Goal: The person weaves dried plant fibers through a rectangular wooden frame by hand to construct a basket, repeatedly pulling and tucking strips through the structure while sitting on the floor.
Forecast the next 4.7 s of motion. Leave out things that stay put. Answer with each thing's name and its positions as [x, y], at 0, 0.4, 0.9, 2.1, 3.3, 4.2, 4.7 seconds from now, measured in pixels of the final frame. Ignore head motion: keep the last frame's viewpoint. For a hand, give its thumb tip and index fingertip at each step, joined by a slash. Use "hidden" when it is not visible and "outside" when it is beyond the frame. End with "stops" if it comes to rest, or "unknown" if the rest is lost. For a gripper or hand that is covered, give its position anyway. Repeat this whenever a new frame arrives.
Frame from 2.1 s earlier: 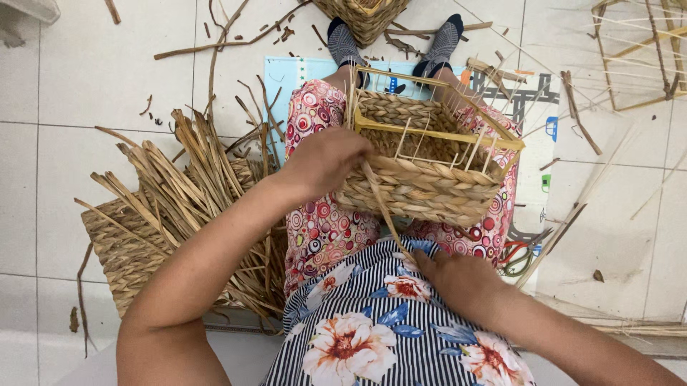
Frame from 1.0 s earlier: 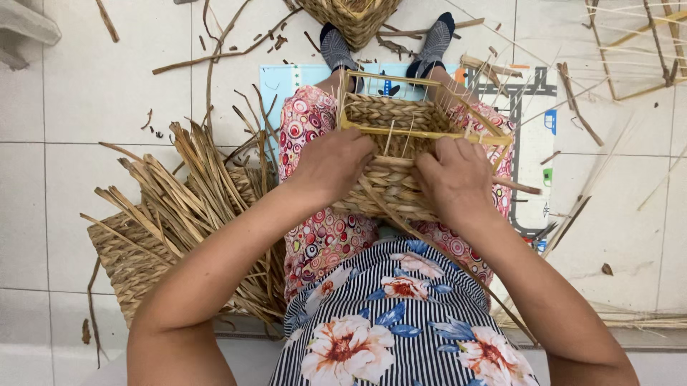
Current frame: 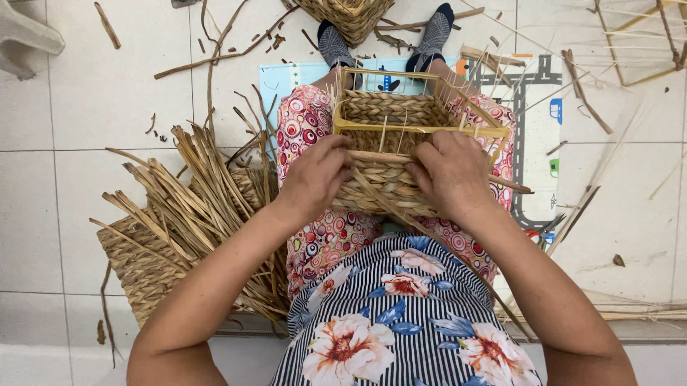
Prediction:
short dried fiber strip: [442, 168] [449, 180] [407, 162] hidden hidden [474, 154] [425, 163]
long dried fiber strip: [445, 247] [445, 247] [445, 247] [478, 140] [458, 179] [409, 179] [467, 240]
left hand: [351, 170]/[348, 160] [372, 162]/[368, 159] [368, 141]/[365, 137] [377, 161]/[375, 154] [385, 161]/[388, 154] [395, 159]/[401, 147] [395, 159]/[395, 154]
right hand: [410, 168]/[419, 159] [415, 177]/[424, 166] [422, 175]/[430, 168] [401, 155]/[396, 138] [412, 182]/[427, 173] [398, 185]/[401, 183] [421, 178]/[430, 178]

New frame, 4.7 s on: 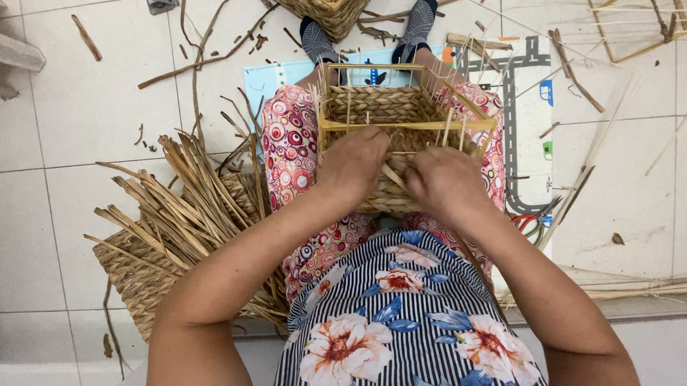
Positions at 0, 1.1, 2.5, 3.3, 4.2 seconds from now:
short dried fiber strip: [413, 157] [422, 210] stops
long dried fiber strip: [456, 236] [548, 138] [420, 260] [415, 260] [369, 114]
left hand: [381, 156]/[381, 150] [388, 157]/[396, 148] [392, 171]/[401, 172] [383, 170]/[394, 168] [371, 31]/[366, 21]
right hand: [410, 173]/[419, 172] [410, 160]/[411, 152] [400, 190]/[401, 174] [408, 199]/[410, 184] [446, 172]/[451, 161]

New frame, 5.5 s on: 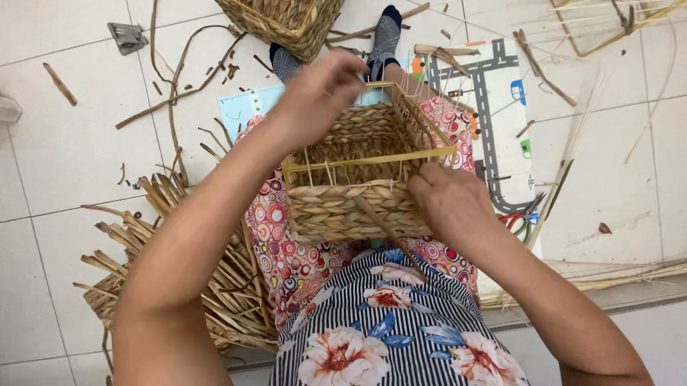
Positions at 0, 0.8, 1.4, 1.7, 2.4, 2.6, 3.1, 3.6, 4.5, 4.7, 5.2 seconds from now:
short dried fiber strip: [389, 234] [393, 228] [396, 224] [395, 223] [414, 213] [443, 156] [441, 167] [431, 177] hidden hidden hidden
long dried fiber strip: [413, 113] [413, 155] [413, 187] [412, 186] [424, 239] [428, 256] [428, 256] [397, 217] [524, 195] [524, 193] [427, 175]
left hand: [361, 89]/[363, 73] [340, 187]/[343, 176] [356, 184]/[353, 179] [356, 185]/[353, 178] [379, 179]/[383, 171] [381, 176]/[382, 166] [375, 181]/[385, 171] [387, 174]/[393, 161] [399, 175]/[392, 168] [399, 175]/[394, 169] [385, 172]/[391, 160]
right hand: [424, 196]/[420, 191] [365, 214]/[360, 199] [468, 218]/[480, 172] [423, 217]/[443, 187] [412, 237]/[426, 233] [415, 194]/[403, 181] [438, 179]/[435, 158] [412, 246]/[419, 206] [439, 170]/[437, 162] [441, 170]/[437, 163] [438, 180]/[436, 172]

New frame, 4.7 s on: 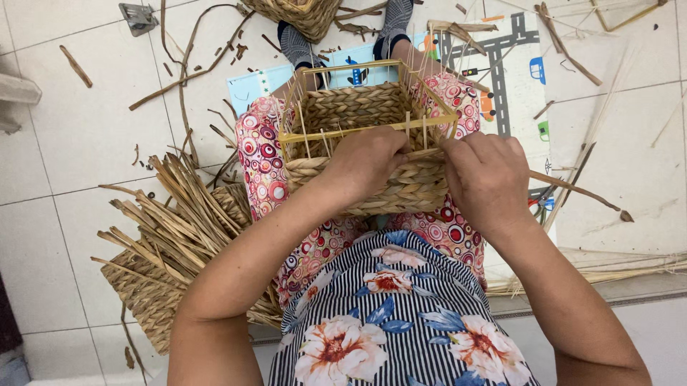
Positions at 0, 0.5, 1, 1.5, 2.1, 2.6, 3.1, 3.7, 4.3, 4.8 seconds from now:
partly woven rectangular basket: [365, 139] [364, 138] [361, 140] [362, 141] [353, 141] [380, 134] [372, 138] [371, 138] [365, 143] [367, 137]
short dried fiber strip: hidden hidden hidden hidden hidden [464, 182] [447, 172] hidden hidden [412, 189]
long dried fiber strip: [537, 176] [433, 158] [528, 159] [538, 108] [437, 154] [478, 143] [465, 144] [465, 144] [462, 147] [497, 157]
wide pale fiber strip: hidden hidden hidden hidden hidden hidden hidden hidden [196, 218] [182, 229]
left hand: [405, 160]/[400, 153] [390, 156]/[396, 144] [401, 150]/[401, 147] [394, 155]/[392, 149] [403, 148]/[404, 140] [167, 198]/[162, 192] [215, 219]/[212, 220] [210, 226]/[203, 223] [202, 220]/[201, 221] [235, 213]/[254, 216]
right hand: [449, 153]/[445, 145] [445, 164]/[443, 155] [446, 148]/[441, 138] [417, 167]/[417, 160] [446, 161]/[458, 163] [482, 154]/[492, 149] [456, 171]/[467, 172] [446, 181]/[452, 177] [427, 187]/[438, 185] [376, 249]/[363, 200]

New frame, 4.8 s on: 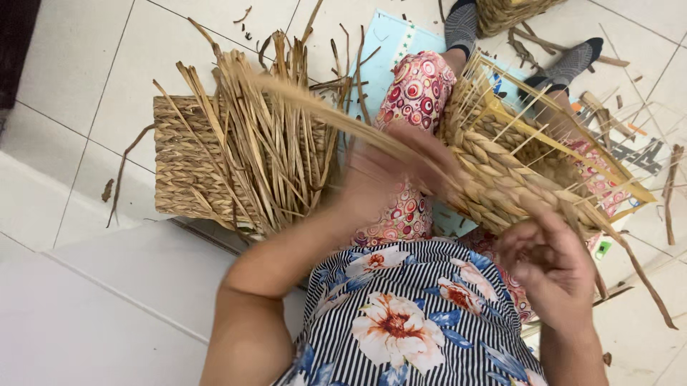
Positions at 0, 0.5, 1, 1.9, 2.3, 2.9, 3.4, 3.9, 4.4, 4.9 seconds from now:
partly woven rectangular basket: [531, 161] [531, 161] [531, 161] [539, 160] [546, 161] [549, 161] [540, 157] [538, 158] [528, 154] [527, 157]
short dried fiber strip: [588, 257] [588, 257] [588, 257] [621, 159] [618, 164] [620, 198] [622, 224] [626, 220] [618, 226] [612, 230]
long dried fiber strip: [633, 263] [633, 263] [633, 263] [642, 254] [645, 255] [652, 254] [523, 221] [525, 288] [556, 322] [654, 279]
wide pale fiber strip: [360, 131] [595, 248] [656, 364] [545, 342] [570, 331] [589, 342] outside outside [573, 215] [648, 279]
left hand: [426, 152]/[441, 166] [499, 175]/[502, 172] [594, 267]/[597, 263] [567, 181]/[566, 170] [566, 184]/[568, 176] [554, 208]/[591, 199] [574, 207]/[600, 195] [583, 198]/[585, 189] [601, 197]/[588, 192] [595, 204]/[592, 197]
right hand: [518, 266]/[526, 215] outside [593, 277]/[611, 278] [553, 213]/[562, 197] [570, 208]/[583, 196] [580, 212]/[598, 206] [543, 245]/[545, 242] [577, 222]/[580, 218] [581, 225]/[581, 227] [620, 203]/[620, 206]

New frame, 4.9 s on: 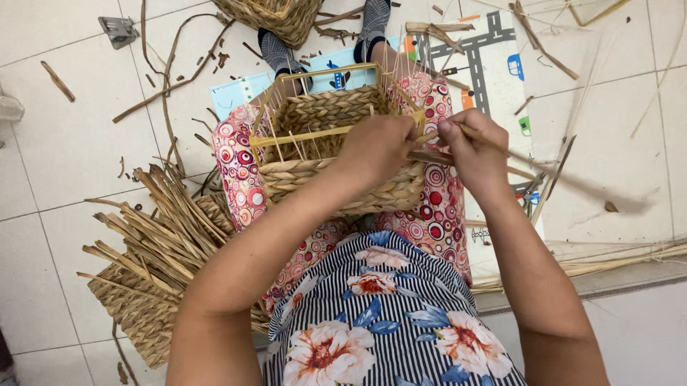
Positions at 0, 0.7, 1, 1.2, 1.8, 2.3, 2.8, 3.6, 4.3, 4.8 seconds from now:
partly woven rectangular basket: [338, 145] [337, 147] [346, 144] [360, 139] [328, 153] [328, 153] [328, 153] [328, 153] [323, 169] [331, 153]
short dried fiber strip: [440, 158] [436, 186] [436, 186] [436, 186] [436, 186] [436, 186] [436, 186] [436, 186] hidden hidden
long dried fiber strip: [526, 161] [423, 119] hidden hidden hidden hidden hidden hidden hidden hidden
wide pale fiber strip: [510, 169] [467, 207] [467, 207] [467, 207] [467, 207] [467, 207] [467, 207] [467, 207] hidden hidden
tan dried fiber strip: hidden hidden hidden hidden hidden [183, 265] [1, 286] [356, 190] [435, 229] [345, 219]
left hand: [414, 145]/[409, 140] [413, 151]/[416, 141] [415, 158]/[419, 134] [430, 154]/[427, 140] [143, 225]/[135, 219] [191, 263]/[183, 264] outside/[6, 290] [227, 204]/[229, 196] [330, 232]/[321, 212] [314, 221]/[312, 219]
right hand: [440, 126]/[442, 128] [427, 127]/[427, 124] [447, 129]/[444, 126] [470, 127]/[466, 121] [445, 165]/[442, 166] [295, 239]/[289, 234] [284, 256]/[275, 249] [533, 191]/[546, 166] [373, 220]/[371, 204] [367, 218]/[369, 209]

